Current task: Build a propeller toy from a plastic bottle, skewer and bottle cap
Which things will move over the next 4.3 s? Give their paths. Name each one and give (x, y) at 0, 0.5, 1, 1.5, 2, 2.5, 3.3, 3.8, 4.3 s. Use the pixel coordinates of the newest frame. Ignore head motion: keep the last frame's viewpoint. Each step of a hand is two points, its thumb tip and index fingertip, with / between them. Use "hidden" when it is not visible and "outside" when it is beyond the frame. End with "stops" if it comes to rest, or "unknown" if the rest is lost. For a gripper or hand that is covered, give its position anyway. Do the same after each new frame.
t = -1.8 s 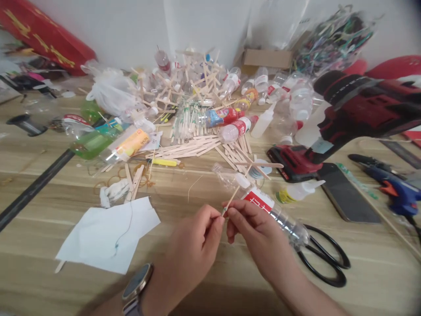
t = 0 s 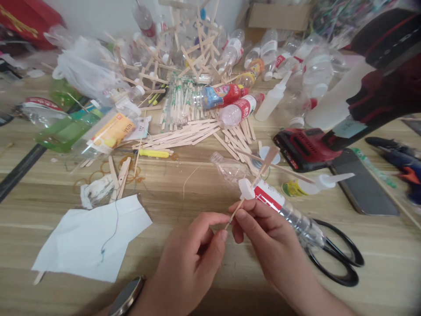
skewer with craft-stick propeller and white cap: (246, 190) (248, 190) (248, 191) (243, 191) (242, 191) (230, 184) (239, 194) (236, 196) (241, 196)
left hand: (225, 232)/(229, 226) (225, 231)/(225, 223) (225, 232)/(224, 224) (223, 224)/(222, 230) (224, 222)/(222, 227) (219, 212)/(217, 219) (226, 222)/(222, 231) (223, 223)/(221, 232) (225, 228)/(224, 238)
right hand: (234, 207)/(230, 216) (235, 208)/(234, 222) (235, 207)/(235, 224) (234, 209)/(227, 214) (231, 213)/(227, 214) (242, 219)/(251, 256) (230, 215)/(225, 220) (232, 213)/(226, 223) (228, 216)/(228, 227)

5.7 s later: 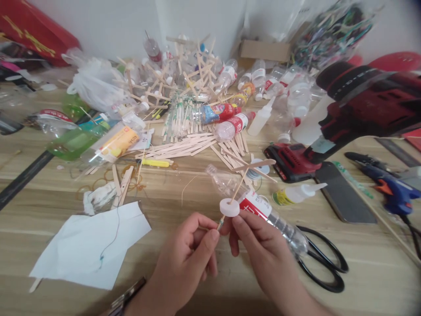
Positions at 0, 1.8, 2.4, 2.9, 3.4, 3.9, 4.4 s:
skewer with craft-stick propeller and white cap: (230, 207) hidden hidden (333, 130) (308, 153) (340, 121) (317, 141)
thin pull string: (220, 224) (227, 217) (205, 199) hidden hidden hidden hidden
left hand: (220, 225)/(218, 237) (199, 210)/(202, 224) (189, 202)/(191, 211) (191, 202)/(191, 187) (215, 231)/(214, 203) (183, 187)/(176, 171) (299, 274)/(267, 215)

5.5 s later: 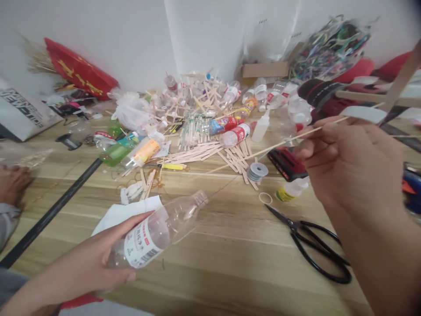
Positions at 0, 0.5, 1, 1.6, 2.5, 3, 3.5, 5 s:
clear plastic bottle with red and white label: (153, 235) (149, 233) (172, 221) (204, 195) (201, 195) (200, 195) (200, 191) (181, 205)
skewer with craft-stick propeller and white cap: (359, 115) (362, 119) (303, 122) (258, 141) (255, 140) (255, 138) (251, 134) (196, 130)
thin pull string: (222, 187) (217, 187) hidden hidden hidden hidden hidden (192, 204)
left hand: (130, 266)/(151, 213) (133, 256)/(147, 210) (150, 258)/(169, 205) (184, 210)/(205, 200) (180, 206)/(202, 198) (177, 207)/(202, 196) (175, 205)/(201, 190) (166, 203)/(196, 186)
right hand: (315, 136)/(314, 132) (328, 138)/(335, 134) (272, 138)/(275, 141) (245, 151)/(247, 151) (245, 151)/(244, 149) (244, 149)/(245, 148) (247, 147)/(236, 151) (224, 246)/(213, 247)

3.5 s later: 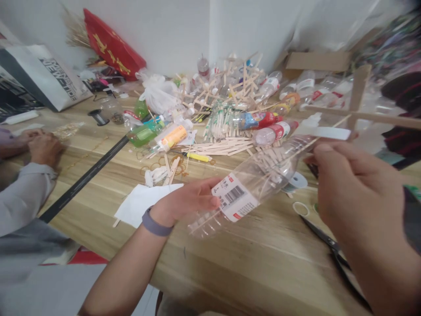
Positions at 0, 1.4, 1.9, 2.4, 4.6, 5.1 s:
clear plastic bottle with red and white label: (245, 190) (224, 201) (209, 194) (211, 200) (258, 238) (260, 237)
skewer with craft-stick propeller and white cap: (326, 133) (253, 120) (236, 112) (246, 110) (326, 171) (328, 174)
thin pull string: hidden (238, 203) (224, 198) (224, 204) (322, 266) (329, 266)
left hand: (222, 201)/(241, 188) (213, 197)/(238, 183) (191, 176)/(227, 183) (191, 182)/(232, 180) (265, 249)/(274, 237) (266, 247)/(274, 250)
right hand: (313, 149)/(294, 151) (257, 253)/(243, 250) unknown

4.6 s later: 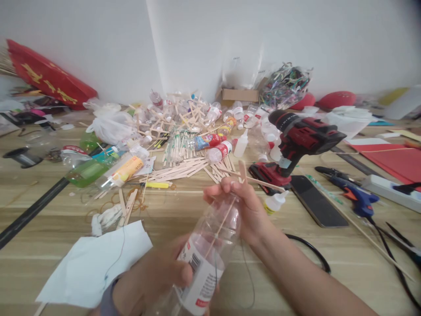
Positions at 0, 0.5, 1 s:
left hand: (200, 276)/(222, 254) (195, 275)/(219, 269) (212, 273)/(218, 231)

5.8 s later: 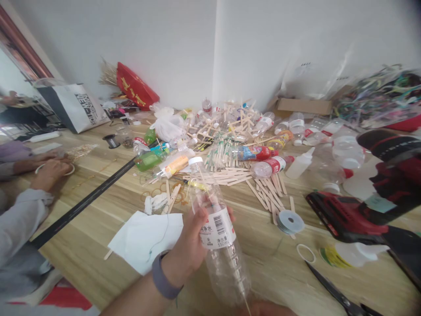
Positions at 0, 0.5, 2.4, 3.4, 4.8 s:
clear plastic bottle with red and white label: (218, 232) (222, 236) (199, 223) (212, 244) (222, 252)
skewer with craft-stick propeller and white cap: (195, 162) (208, 160) (214, 161) (237, 174) (254, 187)
thin pull string: hidden hidden (282, 229) (264, 240) (267, 254)
left hand: (204, 206)/(216, 203) (210, 204)/(230, 213) (204, 192)/(213, 201) (221, 214)/(229, 214) (240, 233)/(240, 224)

